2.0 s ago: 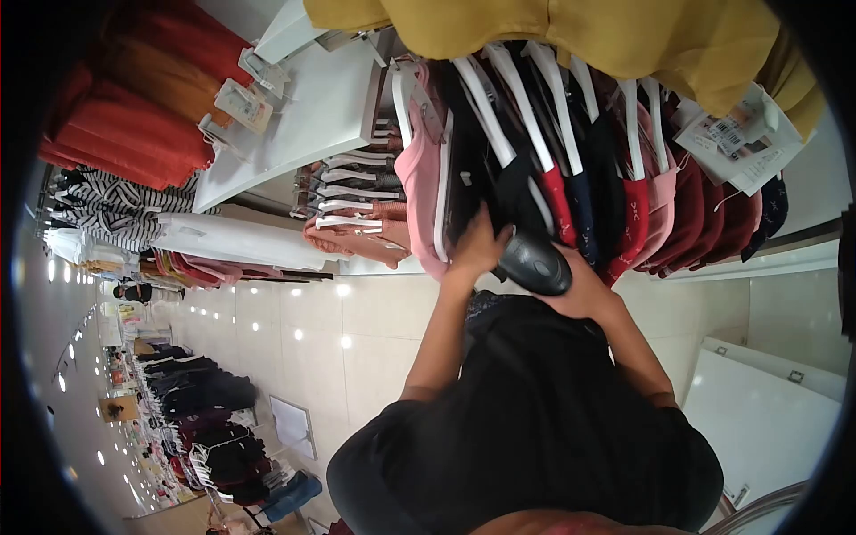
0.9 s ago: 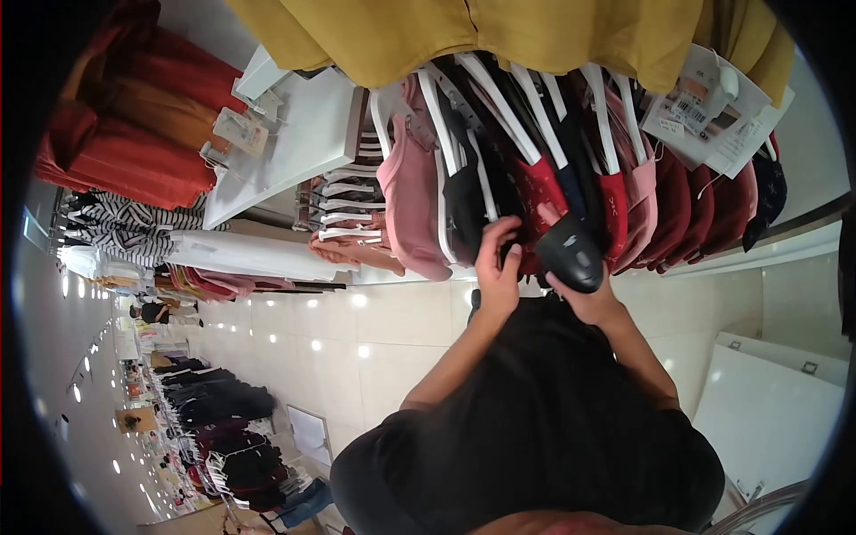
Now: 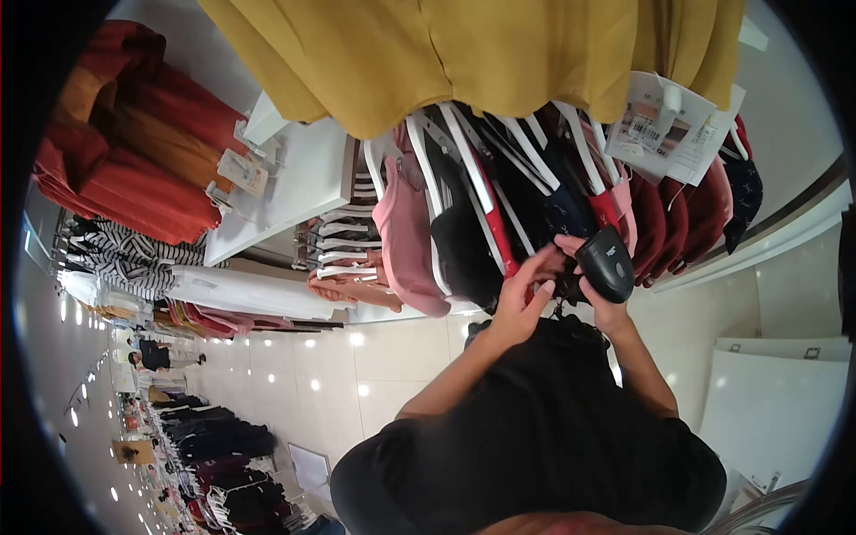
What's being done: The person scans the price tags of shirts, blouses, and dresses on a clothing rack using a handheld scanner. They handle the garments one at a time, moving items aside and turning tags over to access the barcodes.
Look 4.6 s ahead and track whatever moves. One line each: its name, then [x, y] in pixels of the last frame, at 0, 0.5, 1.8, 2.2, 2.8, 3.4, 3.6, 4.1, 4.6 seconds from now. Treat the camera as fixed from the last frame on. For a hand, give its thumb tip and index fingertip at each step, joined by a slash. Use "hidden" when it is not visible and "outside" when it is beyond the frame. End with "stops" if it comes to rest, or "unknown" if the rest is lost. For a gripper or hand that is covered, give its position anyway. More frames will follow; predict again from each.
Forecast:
black handheld barcode scanner: [606, 263] [616, 264] [620, 262] [610, 268] [557, 246] [546, 313] [581, 314] [620, 272] [611, 270]
red patterned top on white hanger: [500, 241] [495, 244] [438, 247] [461, 251] stops
navy patterned top on white hanger: [562, 214] [568, 225] [480, 222] [474, 225] [488, 243] stops
black top on white hanger: [576, 194] [576, 194] [572, 217] [568, 219] [546, 198] [510, 223] [516, 223] [529, 205] [518, 203]
red patterned top on white hanger: [605, 211] [605, 211] [605, 211] [605, 211] [605, 211] [605, 211] [580, 243] [598, 224] [597, 221]
left hand: [553, 288]/[551, 249] [544, 282]/[544, 248] [496, 274]/[457, 233] [510, 271]/[487, 229] [526, 245]/[512, 206] [490, 259]/[494, 238] [506, 292]/[508, 296] [564, 279]/[538, 232] [567, 196]/[561, 186]
right hand: [578, 280]/[573, 245] [590, 279]/[591, 239] [598, 275]/[596, 242] [586, 280]/[595, 242] [540, 262]/[553, 245] [524, 326]/[532, 305] [555, 320]/[560, 290] [594, 283]/[600, 260] [597, 295]/[598, 259]

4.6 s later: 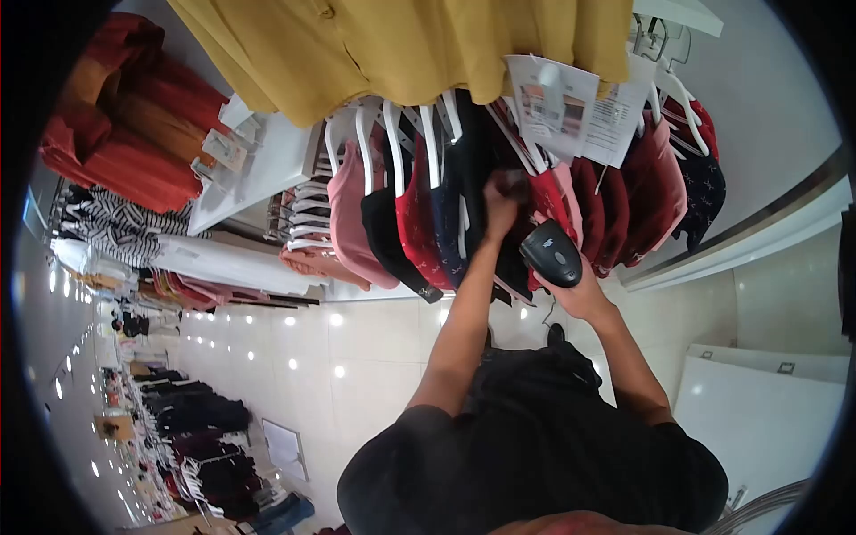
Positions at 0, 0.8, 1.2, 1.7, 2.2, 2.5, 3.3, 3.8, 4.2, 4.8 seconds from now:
black handheld barcode scanner: [551, 254] [544, 234] [544, 243] [573, 284] [598, 252] [604, 248] [627, 243] [636, 239] [629, 233] [591, 227]
black top on white hanger: [472, 187] [465, 206] [482, 204] [482, 200] [462, 189] stops
red patterned top on white hanger: [546, 201] [546, 201] [546, 201] [546, 201] [522, 218] [455, 202] [453, 185] stops
pink top on white hanger: [568, 198] [568, 198] [568, 198] [568, 198] [564, 198] [553, 195] [533, 202] [485, 196] [519, 186] [507, 197]
maroon top on white hanger: [590, 211] [590, 211] [590, 211] [590, 211] [590, 211] [586, 212] [574, 212] [554, 199] [551, 196] [532, 196]
small white price tag: [494, 189] [499, 208] [514, 209] [515, 205] hidden hidden hidden hidden hidden hidden
left hand: [520, 183]/[516, 174] [490, 209]/[493, 207] [504, 211]/[506, 208] [521, 229]/[520, 227] [546, 258]/[555, 242] [492, 225]/[493, 197] [559, 263]/[570, 217] [526, 229]/[496, 186] [548, 171]/[539, 146] [543, 156]/[535, 130]
right hand: [536, 277]/[538, 242] [527, 255]/[534, 246] [528, 263]/[534, 252] [542, 287]/[546, 272] [568, 262]/[578, 242] [573, 256]/[583, 237] [600, 240]/[602, 236] [609, 236]/[608, 215] [602, 231]/[601, 215] [566, 233]/[573, 205]

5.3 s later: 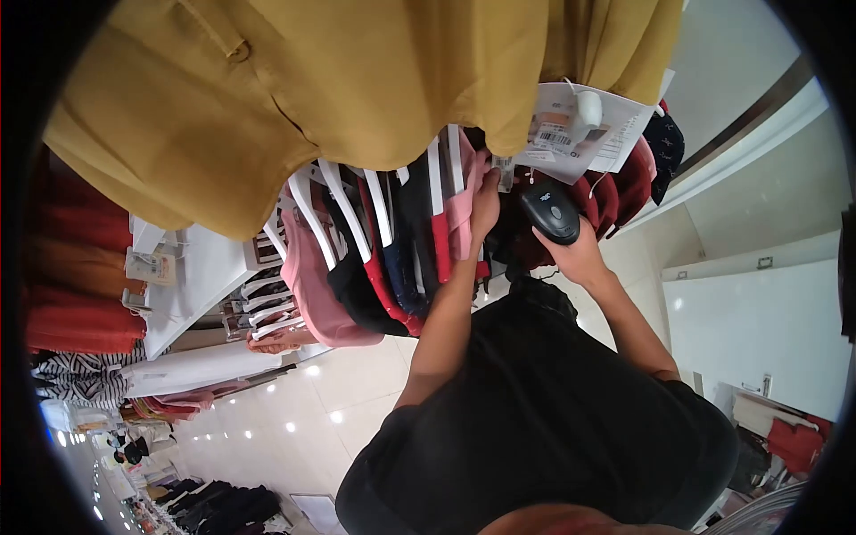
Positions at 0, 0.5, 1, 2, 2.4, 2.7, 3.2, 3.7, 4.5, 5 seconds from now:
black handheld barcode scanner: [550, 213] [565, 230] [605, 247] [579, 248] [576, 220] [594, 200] [593, 194] [613, 224] [649, 186] [619, 189]
maroon top on white hanger: [515, 227] [515, 227] [520, 229] [517, 244] [538, 225] [558, 214] [600, 159] stops
maroon top on white hanger: hidden hidden [584, 192] [575, 187] [575, 187] [575, 187] [575, 187] [549, 154] [551, 174] [577, 185]
maroon top on white hanger: [625, 169] [625, 169] [625, 169] [625, 169] [625, 169] [625, 169] [625, 169] [625, 169] [618, 132] [627, 158]
small white price tag: hidden hidden hidden hidden hidden hidden hidden hidden [549, 143] [563, 155]
left hand: [498, 170]/[497, 152] [510, 186]/[502, 158] [530, 287]/[526, 250] [537, 243]/[521, 200] [537, 188]/[500, 164] [528, 168]/[507, 150] [519, 147]/[514, 143] [543, 194]/[542, 198] [556, 167]/[523, 158] [564, 166]/[558, 164]
right hand: [535, 231]/[540, 213] [541, 254]/[545, 236] [576, 250]/[570, 240] [556, 263]/[564, 239] [560, 240]/[561, 215] [583, 224]/[583, 209] [596, 217]/[591, 200] [623, 250]/[609, 226] [639, 200]/[632, 177] [622, 204]/[613, 168]

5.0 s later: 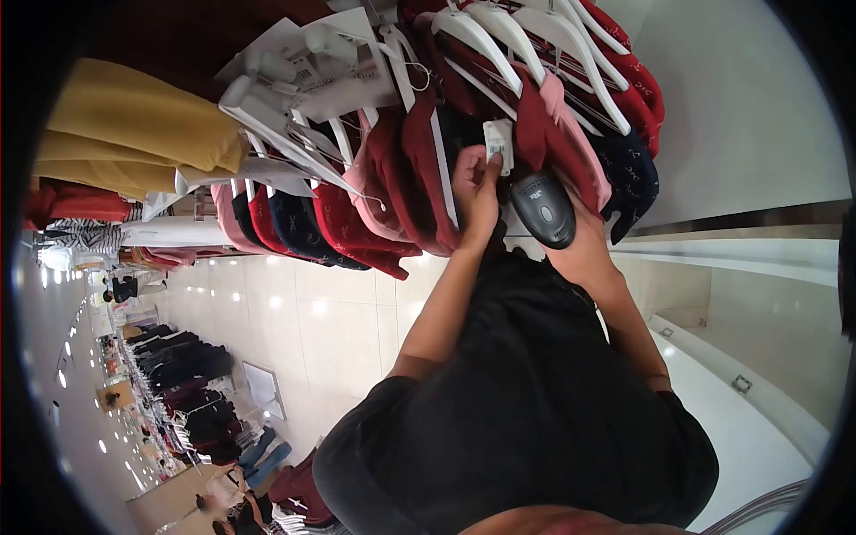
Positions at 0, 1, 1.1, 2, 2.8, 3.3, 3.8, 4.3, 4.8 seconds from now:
black handheld barcode scanner: [543, 209] [629, 240] [626, 234] [617, 217] [617, 198] [663, 174] [689, 172] [651, 223] [689, 176]
pink top on white hanger: [578, 140] [578, 140] [578, 140] [536, 178] [555, 180] stops
navy patterned top on white hanger: [629, 174] [629, 174] [629, 174] [605, 158] [604, 148] [581, 170] [510, 197] [509, 184] [509, 184]
red patterned top on white hanger: [635, 114] [635, 114] [635, 114] [635, 114] [635, 114] [624, 121] [621, 132] [586, 147] [613, 166]
red patterned top on white hanger: [642, 87] [642, 87] [642, 87] [642, 87] [642, 87] [642, 87] [653, 100] [651, 113] [645, 115]
left hand: [495, 156]/[491, 152] [522, 309]/[527, 307] [523, 324]/[526, 322] [590, 225]/[593, 201] [529, 155]/[517, 143] [629, 197]/[610, 159] [575, 183]/[546, 160] [617, 218]/[611, 190] [577, 236]/[559, 205]
right hand: [540, 228]/[546, 181] [602, 254]/[600, 229] [587, 254]/[584, 226] [607, 241]/[609, 210] [621, 224]/[613, 198] [653, 198]/[642, 169] [663, 180]/[661, 156] [646, 237]/[641, 179] [674, 185]/[665, 160]

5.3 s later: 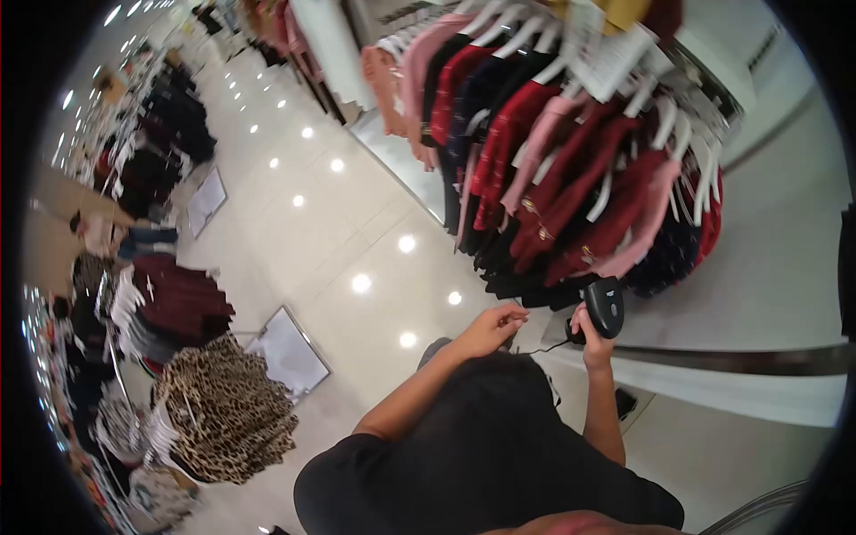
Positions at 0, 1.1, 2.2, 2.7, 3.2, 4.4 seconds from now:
black handheld barcode scanner: [603, 306] [431, 138] [271, 72] [281, 52] [275, 42] [250, 29]
left hand: [519, 322]/[526, 314] [364, 231]/[370, 227] [245, 148]/[251, 147] [248, 106]/[253, 105] [249, 76]/[253, 76] [238, 43]/[241, 43]
right hand: [580, 312]/[584, 303] [416, 150]/[416, 149] [265, 80]/[267, 81] [275, 59]/[276, 60] [269, 47]/[269, 48] [246, 33]/[246, 33]

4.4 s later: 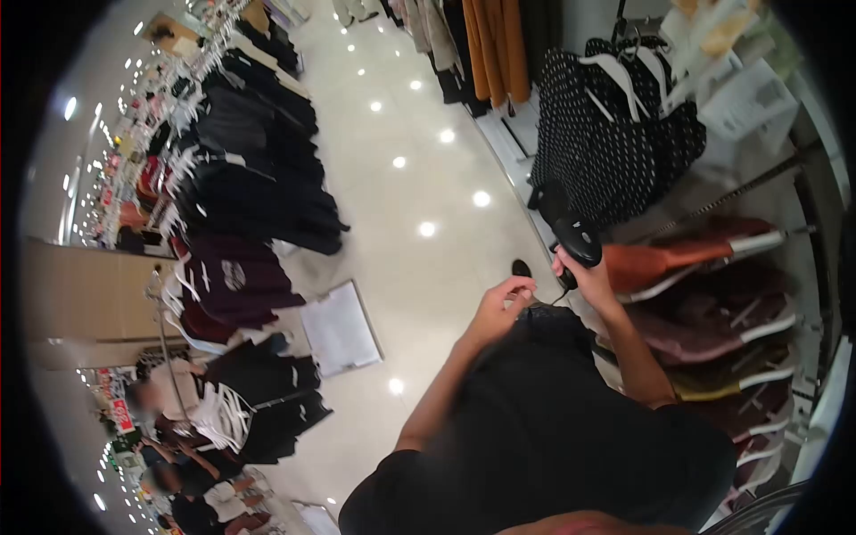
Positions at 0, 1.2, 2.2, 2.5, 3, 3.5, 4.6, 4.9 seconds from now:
black handheld barcode scanner: [576, 239] [417, 52] outside outside outside outside stops
left hand: [529, 292]/[534, 284] [364, 112]/[371, 112] [372, 26]/[377, 26] [353, 17]/[359, 17] outside outside outside outside
right hand: [560, 249]/[558, 250] [405, 60]/[405, 66] [379, 6]/[381, 6] [366, 1]/[368, 1] outside outside stops

